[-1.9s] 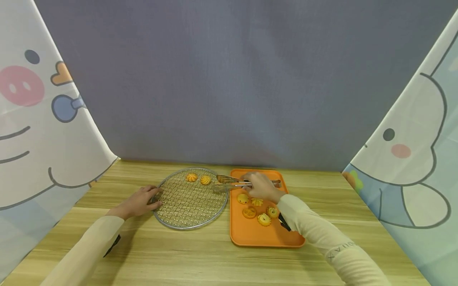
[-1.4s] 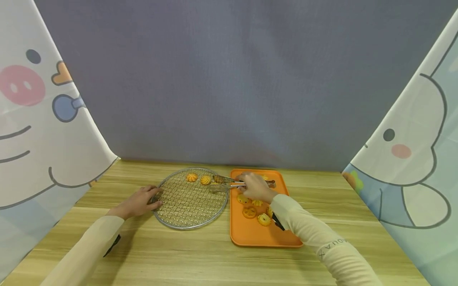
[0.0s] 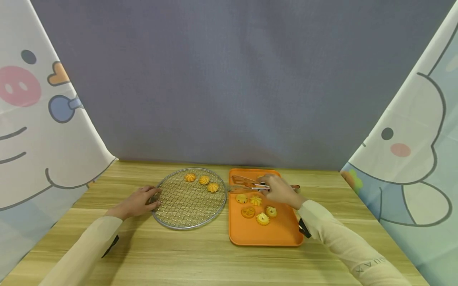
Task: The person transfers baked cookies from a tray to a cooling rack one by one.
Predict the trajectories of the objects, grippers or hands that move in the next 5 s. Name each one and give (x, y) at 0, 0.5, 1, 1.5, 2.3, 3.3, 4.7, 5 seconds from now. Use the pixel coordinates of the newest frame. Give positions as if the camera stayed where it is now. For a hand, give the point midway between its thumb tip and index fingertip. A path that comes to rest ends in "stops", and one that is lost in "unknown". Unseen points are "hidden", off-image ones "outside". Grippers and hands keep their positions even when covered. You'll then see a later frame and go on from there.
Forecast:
metal tongs: (262, 186) (271, 191) (273, 196) (272, 197) (271, 196) (271, 195) (262, 189) (250, 190)
round yellow chip cookie: (241, 199) (241, 199) (241, 199) (241, 198) (241, 197) (240, 195) (233, 191) (220, 193)
right hand: (258, 189) (267, 193) (269, 198) (269, 199) (267, 198) (267, 197) (256, 192) (245, 193)

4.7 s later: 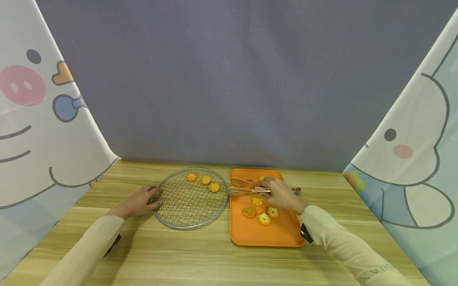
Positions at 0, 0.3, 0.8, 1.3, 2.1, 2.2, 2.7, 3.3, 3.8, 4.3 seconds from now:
metal tongs: (263, 189) (251, 191) (233, 190) (221, 187) (206, 181) (205, 181) (202, 180) (202, 181) (204, 180) (216, 181)
round yellow chip cookie: (234, 191) (221, 193) (204, 194) (193, 191) (180, 184) stops
right hand: (257, 192) (246, 193) (227, 192) (215, 190) (202, 182) (201, 181) (198, 181) (197, 182) (200, 180) (211, 183)

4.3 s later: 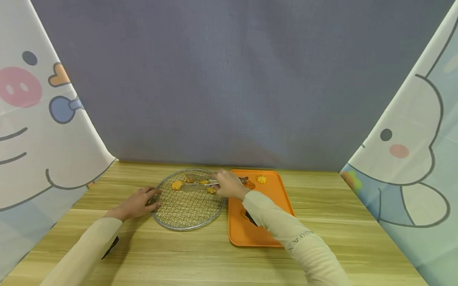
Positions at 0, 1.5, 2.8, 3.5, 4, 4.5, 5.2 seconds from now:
metal tongs: (215, 182) (267, 186) (275, 188) (276, 187) (276, 186) (274, 186) (261, 186)
brown pretzel-shaped cookie: (250, 185) (250, 185) (250, 185) (249, 184) (249, 182) (246, 182) (233, 183)
right hand: (209, 184) (263, 188) (272, 190) (272, 189) (273, 188) (270, 188) (257, 188)

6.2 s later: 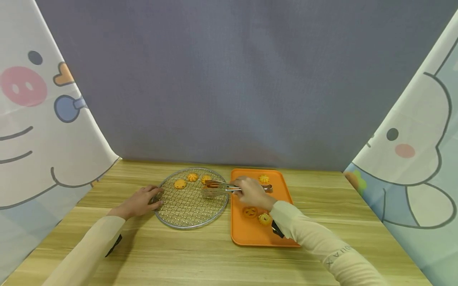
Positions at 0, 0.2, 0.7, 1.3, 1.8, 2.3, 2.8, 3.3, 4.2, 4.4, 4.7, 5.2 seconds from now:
metal tongs: (235, 188) (231, 188) (222, 186) (219, 184) (219, 184) (221, 183) (229, 186) (243, 187) (269, 194) (274, 198) (278, 202) (282, 206)
brown pretzel-shaped cookie: (209, 189) (205, 189) (197, 188) stops
right hand: (230, 190) (226, 190) (217, 188) (214, 186) (214, 186) (216, 185) (225, 187) (238, 190) (264, 197) (268, 200) (274, 204) (278, 210)

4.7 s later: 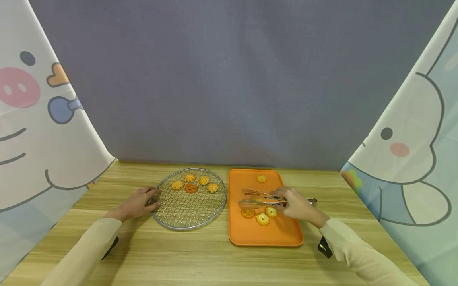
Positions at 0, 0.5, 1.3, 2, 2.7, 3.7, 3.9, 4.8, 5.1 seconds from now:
flat golden round cookie: (248, 213) (248, 213) (246, 211) (245, 210) (245, 209) (243, 206) stops

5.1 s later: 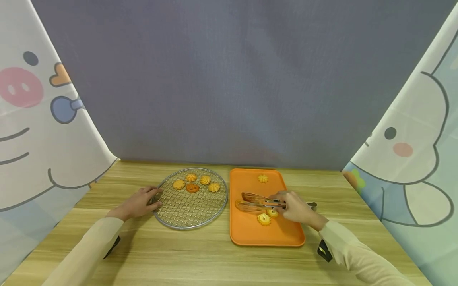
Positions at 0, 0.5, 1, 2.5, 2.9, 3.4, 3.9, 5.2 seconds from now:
metal tongs: (277, 204) (275, 203) (275, 203) (274, 200) (269, 196) (254, 193) (241, 193) (234, 192)
flat golden round cookie: (242, 204) (241, 204) (241, 203) (240, 199) (236, 195) (222, 194) (211, 196) (205, 195)
right hand: (272, 207) (270, 207) (271, 205) (268, 203) (264, 199) (249, 197) (236, 195) (229, 194)

